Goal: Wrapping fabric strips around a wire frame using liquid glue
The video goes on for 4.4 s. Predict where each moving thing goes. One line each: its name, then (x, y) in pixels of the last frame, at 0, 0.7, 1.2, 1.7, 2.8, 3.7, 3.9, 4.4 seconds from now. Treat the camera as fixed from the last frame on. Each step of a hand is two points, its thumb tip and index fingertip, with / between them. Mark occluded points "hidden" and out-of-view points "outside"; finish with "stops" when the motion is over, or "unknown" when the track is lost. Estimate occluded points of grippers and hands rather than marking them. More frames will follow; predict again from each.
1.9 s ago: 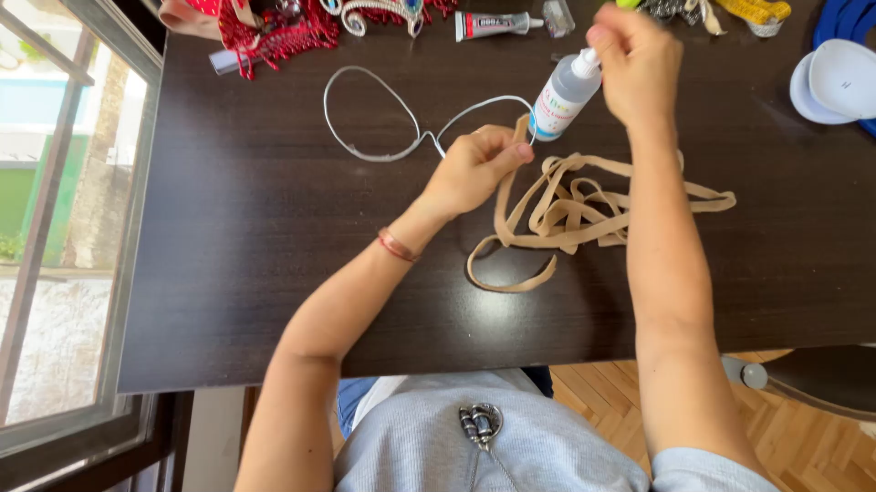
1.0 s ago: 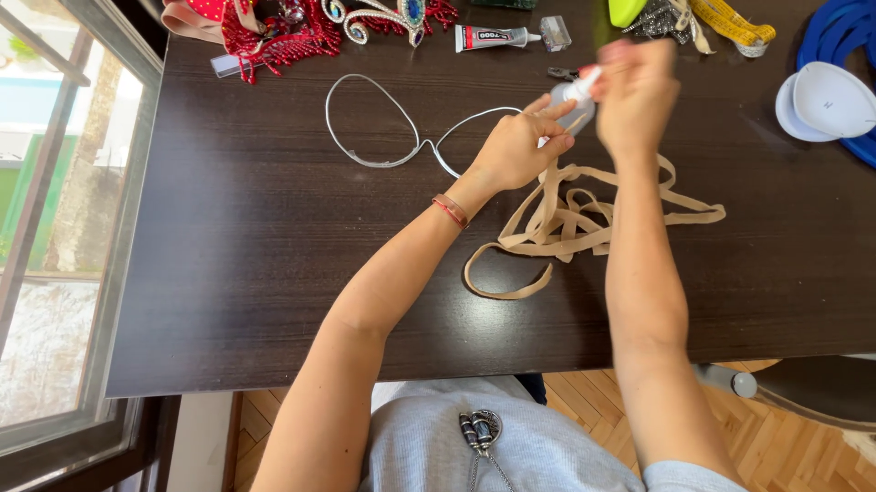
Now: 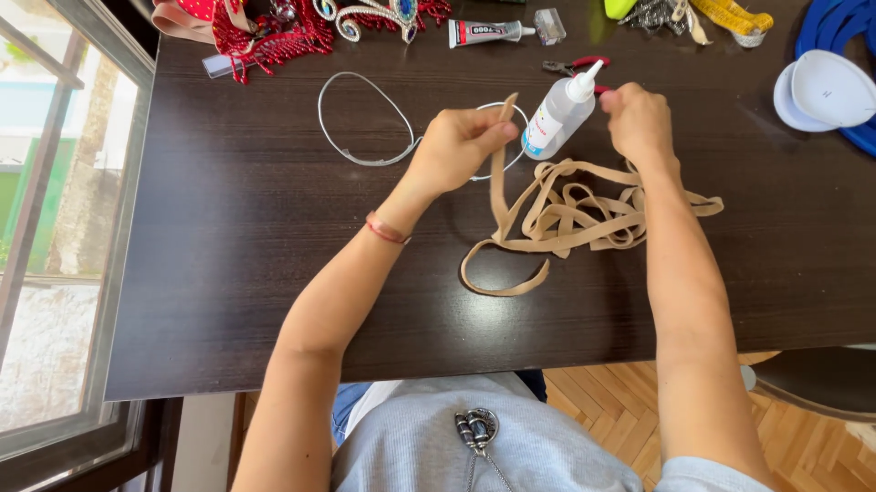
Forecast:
clear plastic glue bottle: (558, 116) (546, 133) (605, 49) (590, 73) (579, 87) (580, 92) (577, 92) (586, 103)
long beige fabric strip: (564, 216) (561, 219) (559, 216) (550, 219) stops
left hand: (513, 129)/(516, 139) (496, 142)/(497, 160) (501, 176)/(507, 187) (500, 192)/(505, 200) stops
right hand: (616, 100)/(610, 111) (569, 143)/(540, 99) (601, 28)/outside (569, 102)/(575, 43) (690, 76)/(553, 47) (692, 77)/(561, 50) (688, 78)/(562, 53) (704, 87)/(579, 81)

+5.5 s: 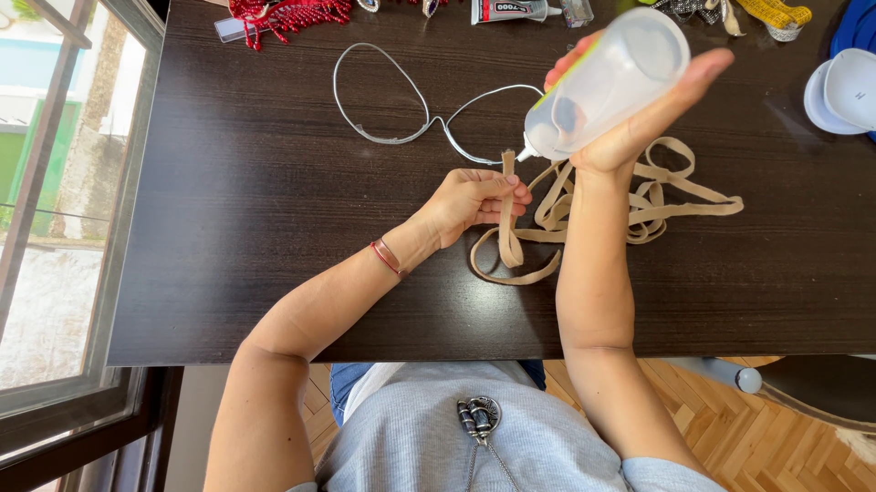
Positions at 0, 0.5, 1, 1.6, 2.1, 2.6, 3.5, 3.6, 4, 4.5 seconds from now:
clear plastic glue bottle: (605, 86) (616, 96) (609, 86) (615, 100) (631, 82) (615, 102) (621, 100) (622, 98) (615, 98) (622, 95)
left hand: (519, 178)/(524, 192) (516, 176)/(522, 189) (516, 177)/(523, 188) (516, 177)/(523, 190) (515, 181)/(514, 170) stops
right hand: (730, 65)/(593, 55) (743, 82)/(612, 74) (736, 71)/(601, 55) (739, 83)/(610, 72) (765, 72)/(621, 42) (738, 85)/(608, 75) (743, 84)/(614, 82) (745, 80)/(614, 80) (735, 76)/(606, 75) (744, 75)/(613, 71)

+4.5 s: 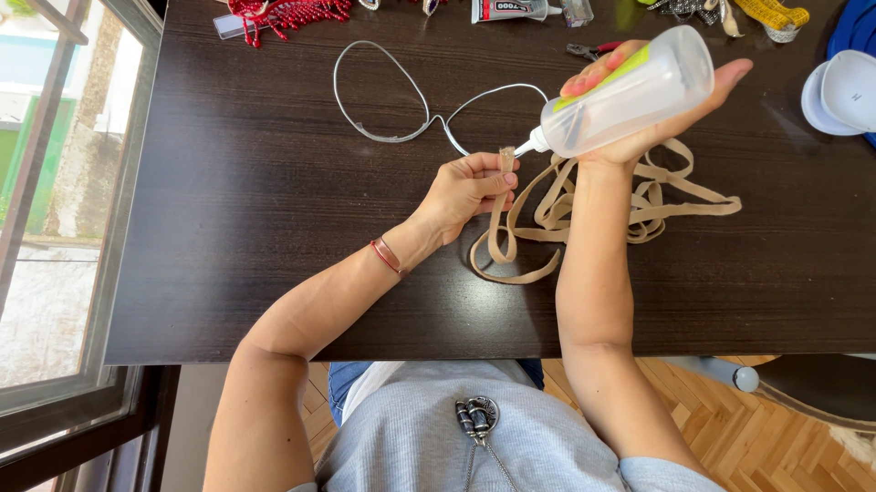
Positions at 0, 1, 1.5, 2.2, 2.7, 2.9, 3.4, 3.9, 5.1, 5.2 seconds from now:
clear plastic glue bottle: (624, 94) (622, 64) (622, 58) (611, 72) stops
small white glue cap: hidden (608, 102) hidden hidden (667, 9) (669, 3) (667, 12) stops
long beige fabric strip: (557, 212) (573, 209) (571, 209) (581, 207) (576, 207) (576, 204) (574, 204) (612, 209) (618, 210) (621, 213)
left hand: (515, 178)/(516, 167) (513, 169)/(516, 170) (512, 163)/(517, 177) (501, 155)/(506, 166) (504, 153)/(510, 165) (504, 152)/(509, 164) (507, 151)/(517, 160) (518, 160)/(515, 173) (448, 81)/(409, 106) (449, 92)/(414, 109)

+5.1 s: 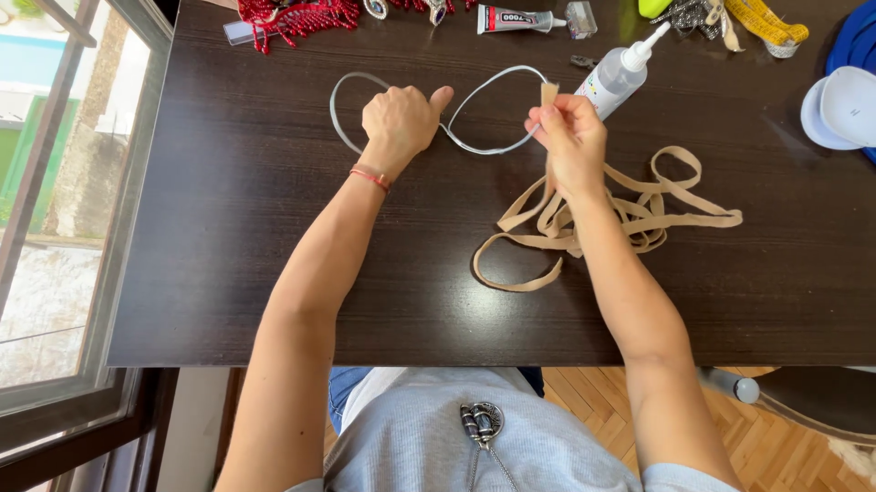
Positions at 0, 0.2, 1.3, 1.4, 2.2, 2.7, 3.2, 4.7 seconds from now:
double-loop silver wire frame: (439, 124) (436, 127) (491, 118) (491, 119) (511, 102) (521, 99) (495, 117) (494, 155)
left hand: (450, 89)/(412, 113) (451, 100)/(416, 116) (490, 69)/(480, 80) (491, 79)/(484, 87) outside outside/(418, 25) (492, 134)/(499, 108) (495, 165)/(502, 132)
right hand: (545, 107)/(549, 104) (525, 112)/(531, 105) (534, 107)/(533, 110) (532, 101)/(529, 103) (541, 84)/(538, 84) (550, 86)/(545, 84) (532, 103)/(531, 101) (512, 162)/(507, 171)

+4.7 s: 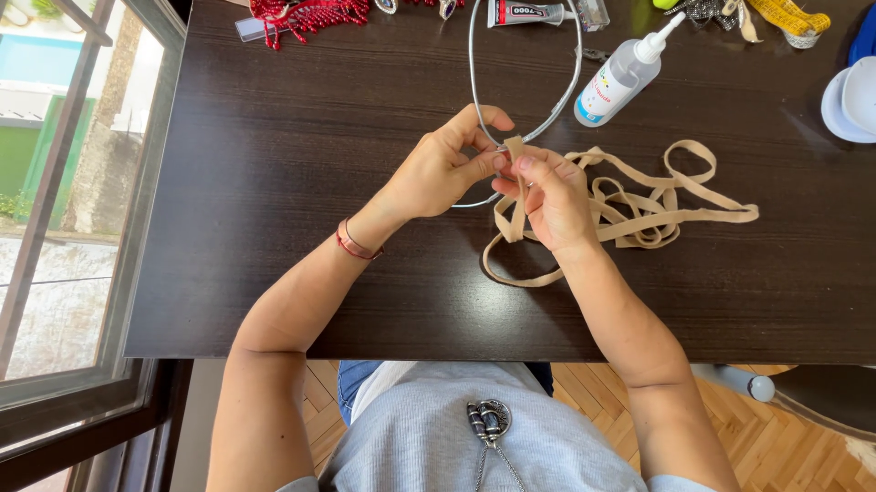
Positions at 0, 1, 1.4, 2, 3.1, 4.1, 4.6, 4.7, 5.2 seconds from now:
double-loop silver wire frame: (501, 148) (499, 143) (496, 146) (494, 150) (493, 149) (492, 155) (492, 159) (490, 164) (492, 167)
left hand: (502, 159)/(509, 125) (496, 151)/(506, 135) (500, 153)/(507, 141) (496, 153)/(502, 145) (492, 153)/(496, 148) (491, 158)/(495, 155) (492, 162)/(498, 159) (491, 161)/(496, 160) (495, 168)/(495, 170)
right hand: (519, 155)/(515, 165) (509, 148)/(516, 122) (504, 150)/(510, 128) (504, 153)/(510, 138) (497, 152)/(500, 143) (493, 157)/(503, 153) stops

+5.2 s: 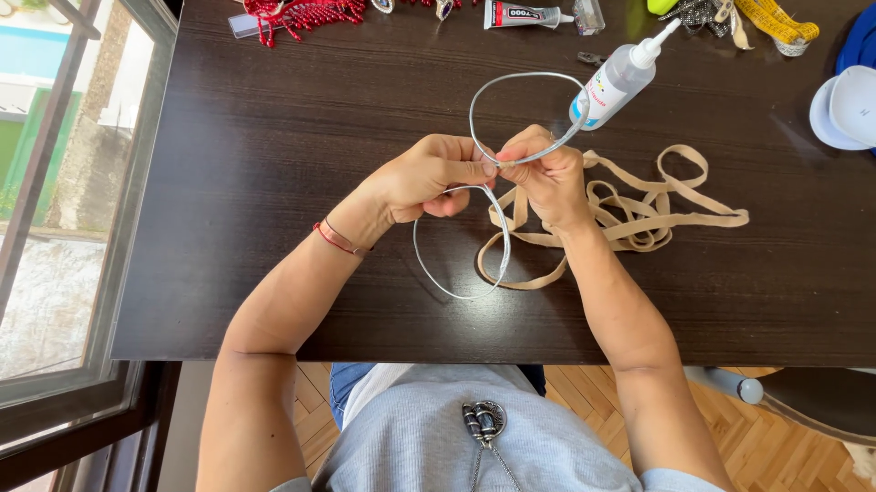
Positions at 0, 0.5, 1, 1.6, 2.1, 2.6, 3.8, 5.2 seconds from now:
long beige fabric strip: (613, 221) (615, 220) (618, 223) (619, 223) (614, 221) (579, 237) (524, 205) (583, 235)
double-loop silver wire frame: (491, 169) (497, 163) (504, 180) (513, 137) (480, 130) (448, 101) (306, 45) (332, 34)
left hand: (495, 171)/(495, 173) (470, 145)/(472, 124) (501, 172)/(517, 160) (493, 133)/(509, 124) (491, 127)/(499, 124) (468, 107)/(475, 112) (291, 17)/(266, 36) (336, 12)/(329, 45)
right hand: (497, 164)/(501, 157) (515, 154)/(512, 155) (513, 159)/(509, 161) (497, 145)/(498, 143) (483, 151)/(485, 137) (519, 161)/(505, 151) unknown

